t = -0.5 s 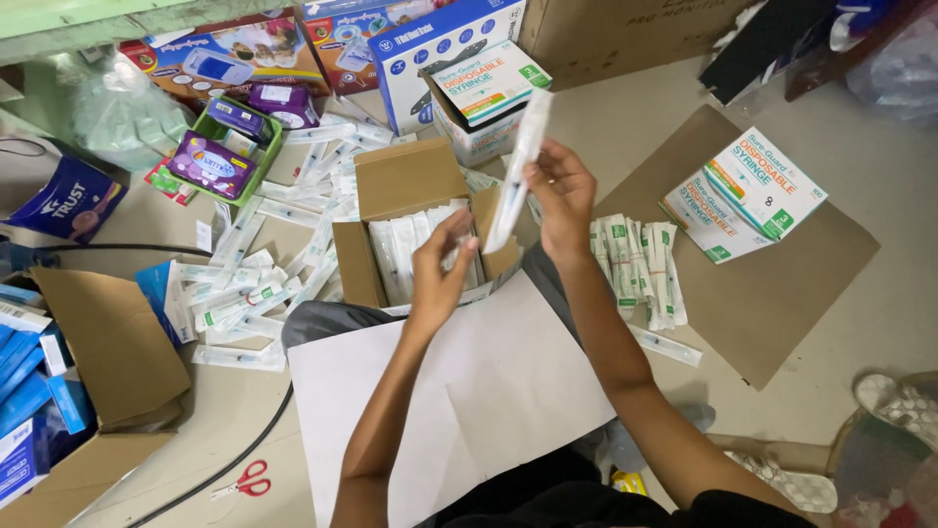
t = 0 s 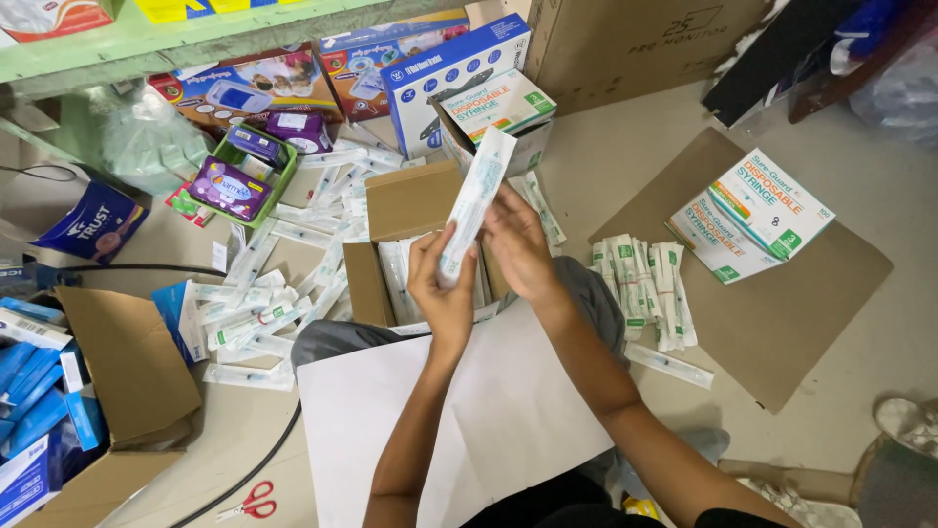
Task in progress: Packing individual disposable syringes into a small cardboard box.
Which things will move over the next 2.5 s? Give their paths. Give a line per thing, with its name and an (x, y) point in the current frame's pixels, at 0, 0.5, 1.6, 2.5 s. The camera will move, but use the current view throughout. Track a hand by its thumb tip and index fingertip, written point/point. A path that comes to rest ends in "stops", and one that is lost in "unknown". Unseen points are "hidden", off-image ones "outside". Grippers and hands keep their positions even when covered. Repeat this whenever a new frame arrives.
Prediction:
syringe in white wrapper: (476, 205) (479, 202) (438, 219) hidden
left hand: (471, 252)/(451, 223) (477, 260)/(471, 258) (436, 261)/(421, 243) (396, 302)/(389, 270)
right hand: (490, 211)/(483, 179) (488, 209)/(482, 185) (441, 237)/(446, 220) (409, 300)/(400, 275)

